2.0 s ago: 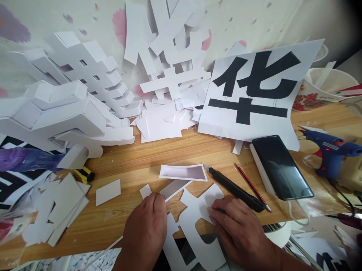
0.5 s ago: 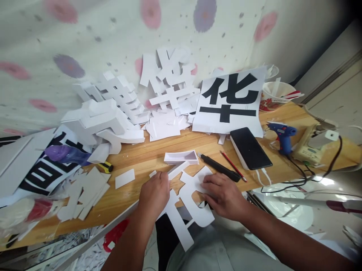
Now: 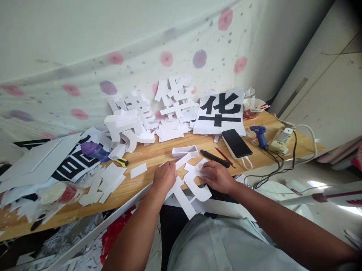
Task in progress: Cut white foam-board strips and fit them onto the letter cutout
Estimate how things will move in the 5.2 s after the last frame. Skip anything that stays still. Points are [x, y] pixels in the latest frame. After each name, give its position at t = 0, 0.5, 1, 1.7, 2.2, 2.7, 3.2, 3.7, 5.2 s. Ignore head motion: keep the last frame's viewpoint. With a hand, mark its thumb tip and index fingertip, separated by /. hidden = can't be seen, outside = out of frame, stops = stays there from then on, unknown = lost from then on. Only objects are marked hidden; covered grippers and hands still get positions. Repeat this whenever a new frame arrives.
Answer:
long white foam-board strip: [116, 216] [121, 233] [152, 251] [192, 198] [164, 240] [173, 231] [180, 223] [185, 218] [157, 226]
white foam letter cutout: [188, 186] [183, 188] [179, 180] [175, 172] stops
black utility knife: [214, 158] [214, 158] [214, 158] [214, 158] [213, 158] [238, 172] [238, 163] [235, 162] [190, 171]
small white foam rectangle: [139, 170] [139, 170] [139, 170] [139, 170] [139, 170] [139, 170] [145, 168] [159, 166] [164, 177]
left hand: [172, 170]/[173, 169] [162, 182]/[161, 182] [172, 209]/[174, 204] [189, 211]/[189, 190] [206, 205]/[200, 186] [216, 203]/[213, 183] [150, 172]/[149, 164] [161, 170]/[159, 165] [169, 182]/[165, 175]
right hand: [203, 177]/[200, 174] [199, 175]/[195, 174] [195, 172]/[192, 171] [197, 160]/[195, 158] [221, 164]/[217, 154] [225, 182]/[231, 182] [226, 176]/[233, 176] [224, 174]/[231, 174] [194, 176]/[195, 171]

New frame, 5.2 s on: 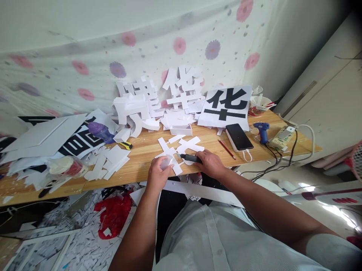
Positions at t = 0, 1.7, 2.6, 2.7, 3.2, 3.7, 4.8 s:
long white foam-board strip: [158, 202] [177, 190] [145, 173] [147, 173] [150, 170] [156, 168] [150, 170]
black utility knife: [191, 158] hidden [225, 147] [224, 147] [240, 156] [241, 163] [236, 166]
small white foam rectangle: [165, 162] hidden [210, 161] [211, 160] [218, 158] stops
left hand: [171, 165]/[168, 158] [167, 202]/[172, 181] [181, 175]/[181, 162] [196, 173]/[197, 160] [214, 164]/[217, 160] [216, 163]/[218, 160] [215, 163]/[217, 154]

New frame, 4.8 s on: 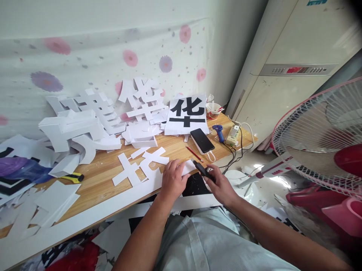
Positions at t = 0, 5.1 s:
long white foam-board strip: [110, 205] [104, 210]
black utility knife: [204, 172] [184, 152]

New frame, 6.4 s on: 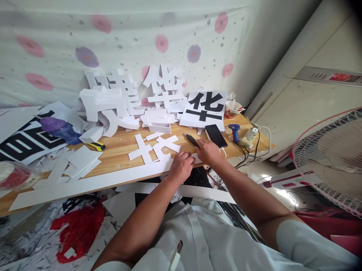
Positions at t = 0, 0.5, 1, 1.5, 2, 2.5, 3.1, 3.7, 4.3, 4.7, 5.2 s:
long white foam-board strip: [113, 178] [113, 178] [127, 174] [129, 172] [128, 173] [129, 173] [127, 174] [121, 176] [121, 175] [123, 174] [127, 173]
black utility knife: [193, 142] [213, 139] [214, 170] [214, 171] [213, 171] [213, 170] [212, 165] [205, 160] [205, 159] [216, 156] [214, 167]
left hand: [194, 163]/[195, 162] [194, 162]/[196, 160] [199, 159]/[199, 159] [200, 158]/[202, 156] [200, 158]/[202, 156] [199, 158]/[202, 156] [199, 158]/[202, 157] [191, 161]/[195, 158] [196, 161]/[198, 158] [201, 159]/[202, 158] [202, 158]/[203, 158]
right hand: [197, 147]/[196, 143] [216, 145]/[213, 138] [218, 173]/[216, 166] [220, 174]/[216, 167] [219, 175]/[216, 168] [220, 173]/[216, 168] [214, 166]/[211, 162] [208, 163]/[207, 160] [207, 163]/[206, 160] [214, 159]/[212, 157] [219, 170]/[217, 162]

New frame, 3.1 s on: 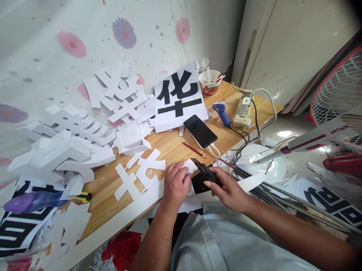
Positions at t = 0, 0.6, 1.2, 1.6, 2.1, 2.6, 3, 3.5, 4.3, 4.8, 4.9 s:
long white foam-board strip: [120, 221] [117, 223] [116, 224] [117, 222] [121, 220] [125, 216] [124, 216] [125, 215] [123, 217] stops
black utility knife: [207, 173] [196, 170] [196, 171] [207, 163] [211, 174] [202, 169] [198, 170] [198, 169] [205, 169] stops
left hand: [188, 173]/[190, 170] [180, 181]/[182, 176] [185, 179]/[186, 175] [191, 174]/[192, 171] [192, 171]/[192, 171] [191, 171]/[193, 166] stops
right hand: [206, 182]/[203, 174] [198, 178]/[197, 172] [197, 179]/[197, 172] [203, 173]/[202, 167] [215, 182]/[211, 169] [213, 182]/[202, 165] [214, 190]/[200, 167] [212, 187]/[199, 166] [217, 183]/[207, 166] [215, 183]/[205, 166] [213, 182]/[204, 166]

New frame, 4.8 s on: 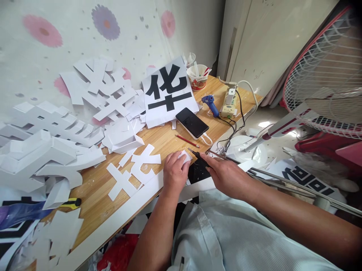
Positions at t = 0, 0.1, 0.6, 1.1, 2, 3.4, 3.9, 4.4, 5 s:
long white foam-board strip: [119, 218] [119, 218] [117, 220] [106, 230] [111, 226] [114, 221] stops
black utility knife: [199, 157] [198, 156] [197, 156] [204, 159] [196, 157] [192, 157] [192, 159] [197, 163] [208, 162]
left hand: [187, 160]/[189, 157] [187, 160]/[188, 156] [186, 161]/[189, 156] [175, 160]/[187, 157] [187, 162]/[188, 158] stops
right hand: [209, 168]/[200, 154] [208, 167]/[199, 154] [207, 166]/[198, 152] [211, 169]/[203, 153] [206, 166]/[197, 153] [206, 170]/[194, 155] [208, 171]/[195, 156] [215, 177]/[200, 161] [226, 183]/[206, 164]

